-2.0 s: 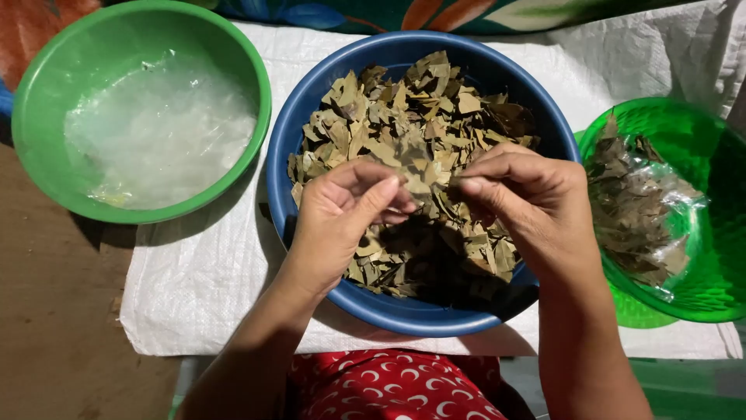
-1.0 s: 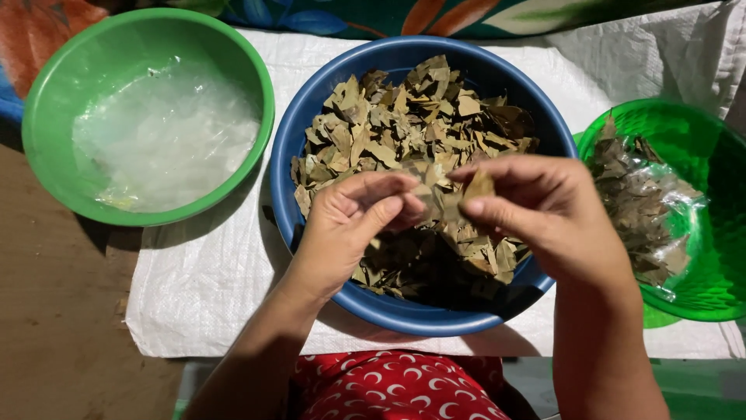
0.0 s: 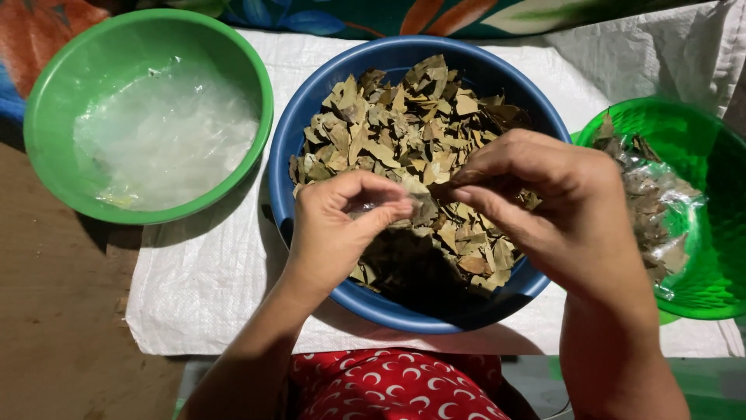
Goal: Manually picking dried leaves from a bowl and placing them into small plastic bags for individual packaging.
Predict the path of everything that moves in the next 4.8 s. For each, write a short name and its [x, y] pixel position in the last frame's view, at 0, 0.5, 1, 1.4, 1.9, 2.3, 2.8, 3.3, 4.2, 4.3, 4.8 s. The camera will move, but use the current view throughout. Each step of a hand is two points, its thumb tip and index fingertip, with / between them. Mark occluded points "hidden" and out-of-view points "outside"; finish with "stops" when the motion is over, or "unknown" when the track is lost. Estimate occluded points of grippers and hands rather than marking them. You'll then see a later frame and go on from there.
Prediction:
small clear plastic bag: [403, 204] [402, 213] [400, 217] [401, 213] [404, 214] [406, 217] [407, 201] [409, 204] [424, 206] [418, 211] [427, 217]
small brown dried leaf: [443, 191] [429, 200] [427, 204] [466, 185] [432, 211] [439, 211] [465, 178] [426, 202] hidden hidden hidden
left hand: [408, 207]/[406, 193] [420, 220]/[421, 196] [420, 217]/[417, 188] [416, 214]/[412, 185] [425, 230]/[418, 186] [422, 231]/[417, 170] [410, 201]/[392, 147] [414, 211]/[393, 146] [426, 221]/[416, 175] [409, 208]/[417, 182] [410, 203]/[419, 203]
right hand: [449, 199]/[454, 187] [429, 207]/[448, 194] [447, 224]/[422, 198] [475, 183]/[472, 175] [436, 220]/[437, 212] [446, 197]/[447, 194] [468, 174]/[481, 168] [429, 213]/[443, 206] [419, 243]/[427, 238] [433, 235]/[420, 219] [424, 242]/[403, 214]

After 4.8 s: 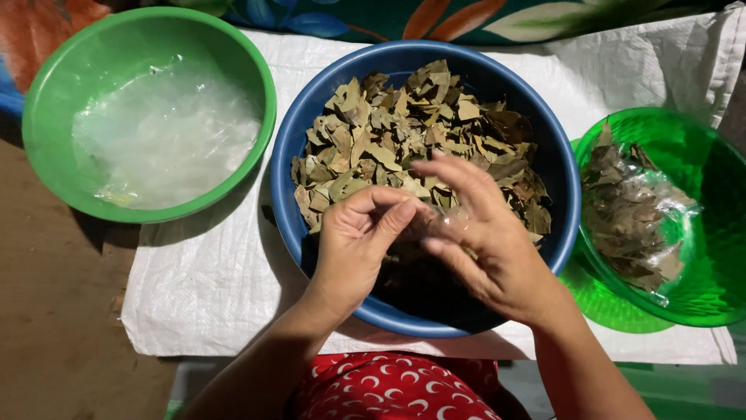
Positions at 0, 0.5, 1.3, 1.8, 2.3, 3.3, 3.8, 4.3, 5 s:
small clear plastic bag: [431, 222] [424, 210] [393, 197] [372, 183] [388, 194] [392, 197] [393, 210] [380, 202] [379, 198]
small olive dried leaf piece: hidden hidden hidden hidden [439, 173] [406, 189] hidden hidden hidden
left hand: [415, 208]/[423, 208] [416, 214]/[408, 206] [377, 201]/[371, 183] [366, 189]/[363, 163] [382, 197]/[380, 163] [400, 213]/[399, 169] [407, 224]/[411, 183] [378, 193]/[394, 190] [381, 195]/[397, 189]
right hand: [428, 246]/[407, 218] [436, 224]/[439, 198] [514, 157]/[511, 140] [411, 203]/[392, 175] [446, 175]/[440, 157] [418, 185]/[425, 189] [415, 205]/[394, 198] [489, 164]/[479, 144] [482, 182]/[474, 172]

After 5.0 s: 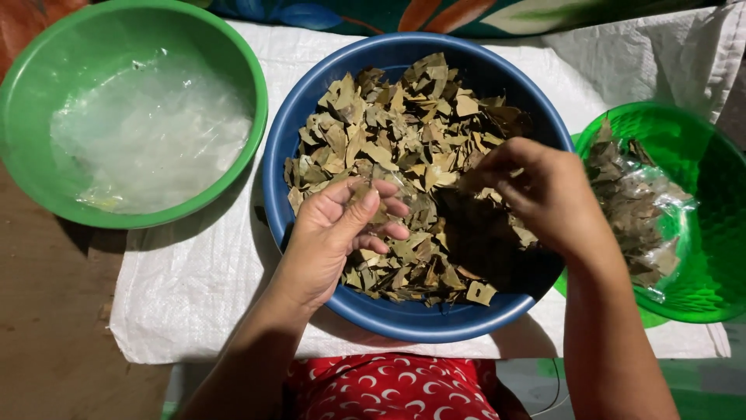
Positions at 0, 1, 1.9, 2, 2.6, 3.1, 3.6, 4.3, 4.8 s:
small clear plastic bag: [378, 201] [387, 210] [384, 199] [382, 196] [373, 193] [387, 194] [386, 204] [389, 209] [399, 214]
broad pale green dried leaf: hidden [446, 181] [481, 158] [496, 147] [440, 158] [453, 185] [433, 188] [410, 197] [411, 199]
left hand: [379, 198]/[396, 191] [378, 195]/[402, 204] [378, 199]/[376, 194] [373, 192]/[376, 192] [363, 184]/[384, 195] [368, 190]/[393, 179] [388, 202]/[396, 183] [398, 213]/[401, 201] [384, 201]/[394, 199]
right hand: [483, 182]/[474, 171] [466, 172]/[474, 153] [498, 145]/[495, 120] [507, 151]/[501, 115] [441, 171]/[443, 127] [441, 196]/[447, 193] [433, 202]/[441, 206] [423, 206]/[431, 177] [430, 196]/[439, 185]

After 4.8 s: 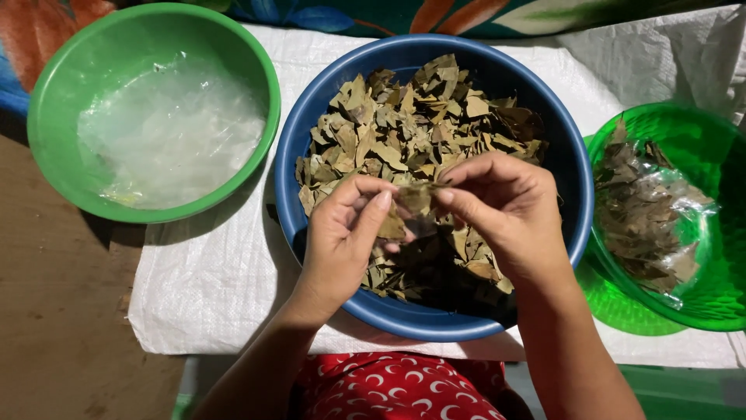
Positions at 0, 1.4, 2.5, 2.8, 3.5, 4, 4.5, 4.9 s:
small clear plastic bag: [404, 212] [402, 209] [412, 203] [395, 197] [415, 207] [415, 213] [406, 213] [401, 212]
dark olive dried leaf: hidden hidden hidden hidden [462, 197] [457, 180] [467, 177] [440, 198]
left hand: [390, 199]/[400, 198] [413, 223]/[404, 203] [401, 210]/[397, 199] [384, 199]/[379, 187] [401, 211]/[400, 195] [402, 211]/[405, 203] [387, 197]/[396, 196] [386, 197]/[397, 204]
right hand: [436, 195]/[445, 184] [430, 187]/[442, 175] [464, 177]/[459, 172] [477, 191]/[465, 184] [473, 188]/[476, 177] [467, 175]/[487, 172] [480, 171]/[503, 175] [449, 195]/[469, 192]

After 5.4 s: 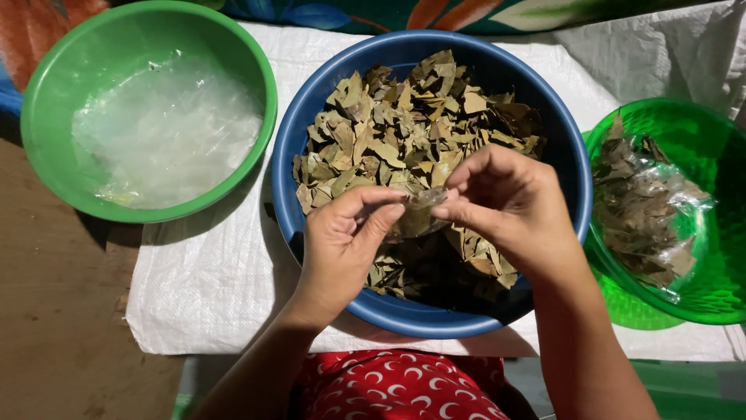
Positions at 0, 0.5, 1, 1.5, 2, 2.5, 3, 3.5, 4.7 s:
small clear plastic bag: [413, 215] [419, 217] [404, 217] [411, 206] [406, 211] [405, 213] [404, 200] [398, 201] [405, 207]
left hand: [399, 211]/[406, 196] [414, 225]/[412, 184] [418, 229]/[416, 189] [412, 223]/[402, 179] [415, 222]/[408, 182] [417, 228]/[407, 180] [393, 212]/[391, 191] [397, 211]/[395, 188] [392, 201]/[405, 200]
right hand: [433, 214]/[449, 192] [451, 213]/[442, 198] [437, 212]/[436, 211] [440, 214]/[454, 216] [441, 220]/[442, 219] [434, 223]/[432, 221] [486, 212]/[472, 201] [459, 234]/[456, 235] [511, 162]/[515, 113]

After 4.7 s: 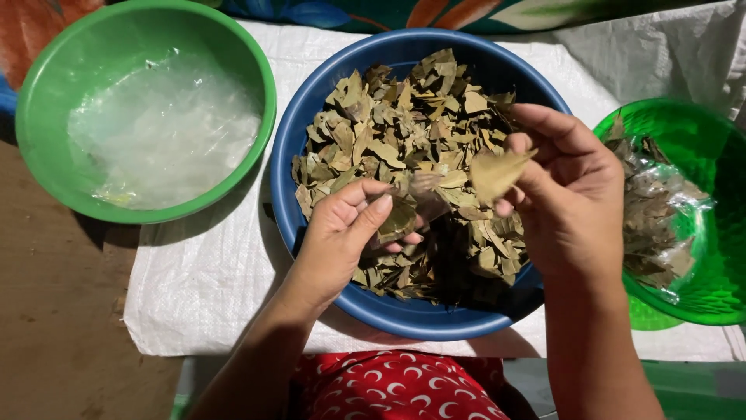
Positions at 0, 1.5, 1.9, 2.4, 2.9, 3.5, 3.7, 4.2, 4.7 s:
small clear plastic bag: [406, 208] [409, 206] [404, 213] [405, 215] [392, 200] [398, 201] [403, 207] [412, 230] [406, 219]
pointed yellowish dried leaf: [498, 174] [427, 206] [418, 212] [424, 212] hidden hidden hidden hidden hidden
narrow dried leaf piece: hidden hidden hidden hidden hidden [460, 185] [458, 200] [442, 223] [433, 217]
left hand: [392, 202]/[406, 200] [413, 222]/[406, 192] [422, 234]/[423, 207] [416, 227]/[418, 216] [398, 207]/[401, 193] [403, 216]/[400, 184] [410, 221]/[409, 198] [432, 248]/[442, 220] [423, 233]/[425, 202]
right hand: [514, 163]/[518, 112] [460, 219]/[467, 179] [433, 210]/[444, 201] [450, 200]/[447, 201] [449, 202]/[439, 176] [470, 182]/[456, 168] [472, 205]/[475, 222] [449, 242]/[462, 244] [452, 221]/[444, 223]

